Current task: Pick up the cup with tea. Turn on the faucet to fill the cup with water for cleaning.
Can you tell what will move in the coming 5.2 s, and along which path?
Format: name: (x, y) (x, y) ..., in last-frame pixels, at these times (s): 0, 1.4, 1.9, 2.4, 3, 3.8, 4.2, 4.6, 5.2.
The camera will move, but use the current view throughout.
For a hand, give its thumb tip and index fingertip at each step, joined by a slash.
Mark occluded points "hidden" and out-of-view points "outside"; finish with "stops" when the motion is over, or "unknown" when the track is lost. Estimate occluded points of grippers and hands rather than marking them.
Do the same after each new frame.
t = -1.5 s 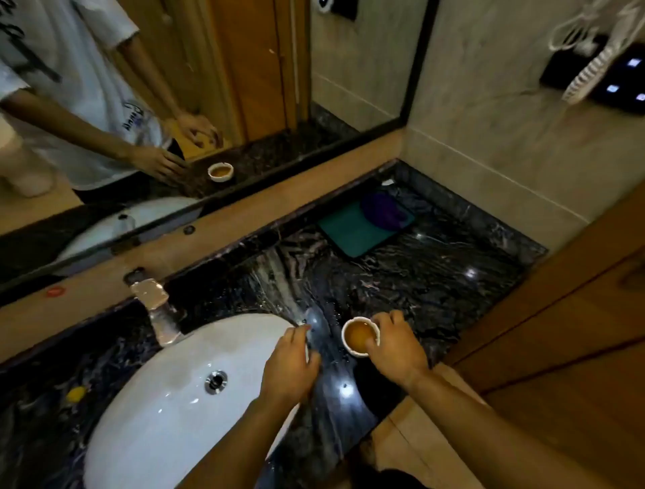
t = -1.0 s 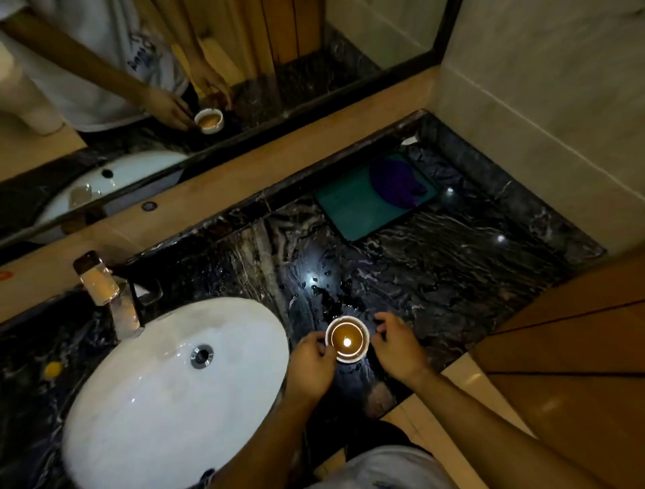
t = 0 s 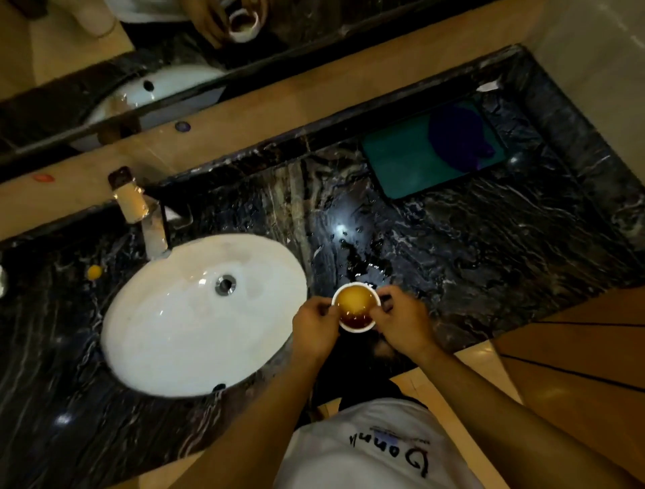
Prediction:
small white cup: (356, 307) (164, 294) (175, 278) (174, 277) (178, 275) (184, 273) (185, 276) (192, 275) (194, 277)
left hand: (332, 307)/(332, 306) (139, 287)/(161, 282) (150, 274)/(172, 269) (155, 272)/(169, 268) (158, 268)/(177, 265) (179, 289)/(180, 264) (175, 278)/(176, 265) (190, 287)/(185, 265) (186, 285)/(184, 264)
right hand: (369, 312)/(371, 299) (115, 215)/(114, 164) (126, 206)/(116, 161) (124, 203)/(118, 159) (96, 199)/(115, 167) (190, 261)/(187, 270) (188, 276)/(184, 275) (203, 265)/(197, 268) (202, 271)/(203, 270)

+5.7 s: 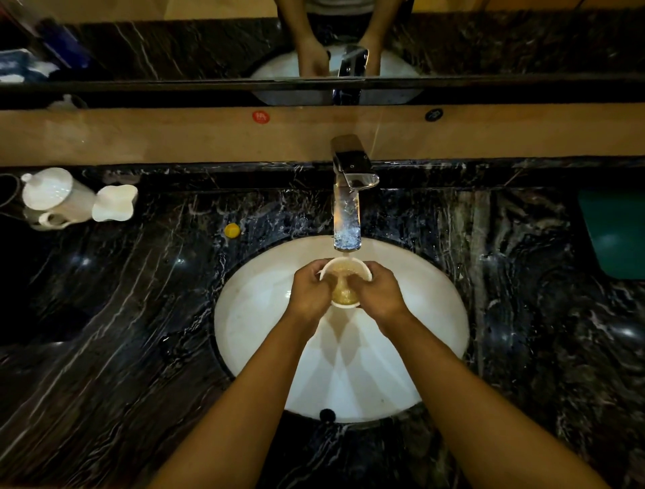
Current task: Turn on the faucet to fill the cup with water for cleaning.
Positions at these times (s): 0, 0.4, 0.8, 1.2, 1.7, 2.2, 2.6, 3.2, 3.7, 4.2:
small white cup: (346, 281) (342, 280) (348, 276) (341, 276) (338, 272) (341, 271) (339, 279) (336, 273) (333, 275) (340, 269)
left hand: (335, 282)/(343, 263) (332, 270)/(338, 262) (347, 294)/(340, 263) (330, 268)/(337, 266) (330, 271)/(333, 259) (328, 272)/(327, 257) (329, 267)/(337, 263) (326, 258)/(331, 256) (328, 263)/(327, 257) (329, 268)/(327, 261)
right hand: (351, 278)/(349, 270) (348, 291)/(346, 274) (371, 276)/(362, 282) (355, 278)/(357, 274) (349, 278)/(354, 271) (359, 256)/(355, 262) (349, 269)/(354, 273) (350, 274)/(349, 274) (351, 283)/(341, 279) (360, 274)/(354, 270)

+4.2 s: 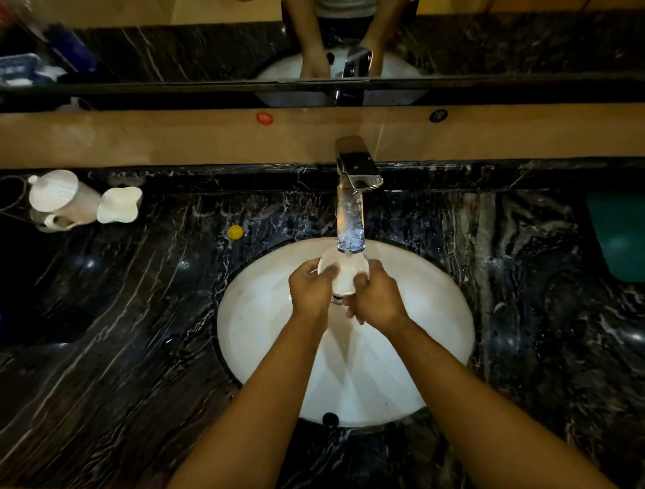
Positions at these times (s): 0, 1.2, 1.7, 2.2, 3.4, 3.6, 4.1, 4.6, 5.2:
left hand: (333, 270)/(331, 262) (343, 271)/(335, 252) (337, 265)/(341, 267) (336, 264)/(342, 265) (343, 282)/(346, 265) (332, 273)/(333, 261) (328, 266)/(331, 255) (346, 276)/(351, 265) (338, 263)/(349, 270)
right hand: (364, 276)/(358, 272) (369, 268)/(363, 260) (367, 265)/(365, 267) (366, 268)/(360, 261) (364, 264)/(361, 274) (359, 269)/(352, 265) (347, 265)/(349, 252) (355, 252)/(339, 260) (353, 254)/(340, 256)

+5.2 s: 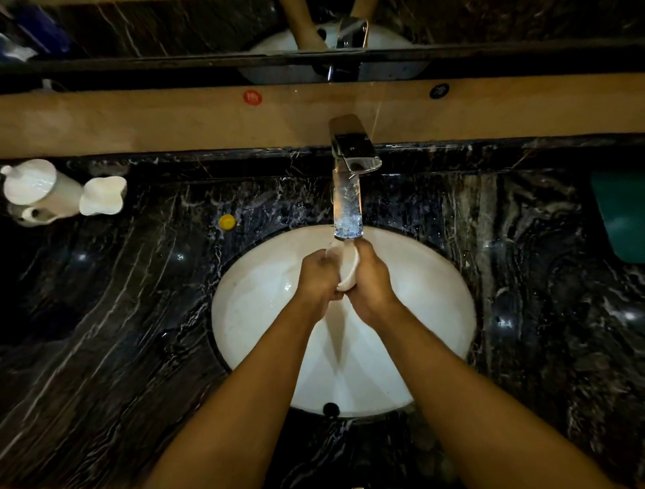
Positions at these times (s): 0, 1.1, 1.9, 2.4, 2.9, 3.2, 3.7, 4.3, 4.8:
left hand: (335, 251)/(346, 258) (348, 242)/(337, 246) (333, 245)/(342, 246) (336, 243)/(346, 246) (328, 244)/(341, 247) (340, 250)/(356, 254) (319, 236)/(337, 251) (325, 241)/(341, 251) (341, 242)/(349, 245)
right hand: (351, 241)/(337, 244) (351, 242)/(334, 240) (350, 247)/(335, 251) (365, 241)/(348, 242) (353, 248)/(346, 249) (363, 241)/(348, 253) (361, 253)/(344, 255) (333, 284)/(329, 255) (355, 251)/(359, 245)

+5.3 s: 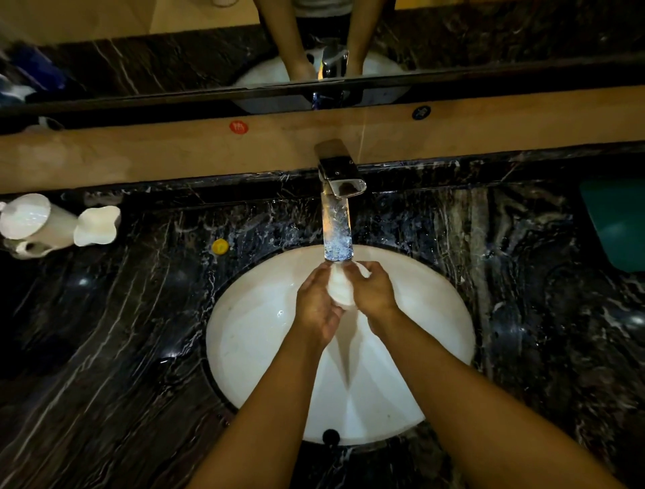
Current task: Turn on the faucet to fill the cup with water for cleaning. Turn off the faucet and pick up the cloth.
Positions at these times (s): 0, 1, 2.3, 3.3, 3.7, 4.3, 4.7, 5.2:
small white cup: (345, 284) (329, 282) (374, 278) (367, 306) (341, 339) (404, 317) (573, 270) (638, 227)
left hand: (331, 270)/(338, 264) (316, 257)/(335, 260) (323, 170)/(338, 219) (340, 296)/(329, 298) (323, 339)/(331, 319) (376, 307)/(387, 296) (562, 260)/(562, 257) (634, 222)/(622, 221)
right hand: (343, 268)/(348, 265) (339, 299)/(326, 274) (382, 283)/(392, 283) (382, 313)/(382, 308) (364, 359)/(359, 333) (420, 328)/(425, 317) (606, 270)/(591, 267) outside

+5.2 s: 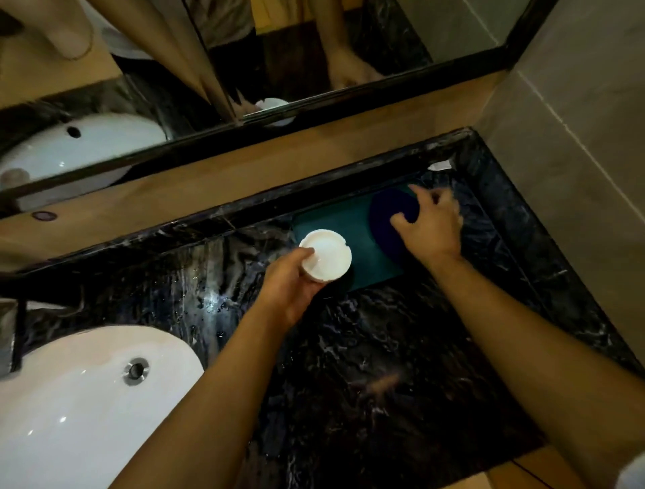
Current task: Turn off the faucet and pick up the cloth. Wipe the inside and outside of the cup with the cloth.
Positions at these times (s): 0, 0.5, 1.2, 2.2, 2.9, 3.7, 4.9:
small white cup: (326, 256) (291, 289) (172, 444) outside (154, 473) (170, 476) (167, 469)
purple cloth: (395, 222) (357, 260) (203, 456) outside outside (192, 460) (188, 437)
left hand: (314, 255)/(318, 251) (279, 287)/(286, 276) (160, 419)/(192, 401) (159, 459)/(180, 468) (162, 447)/(189, 450) (147, 466)/(178, 433) (128, 443)/(170, 449)
right hand: (395, 217)/(409, 194) (363, 247)/(360, 223) (162, 442)/(187, 420) outside outside (164, 468)/(172, 405) (135, 482)/(174, 406)

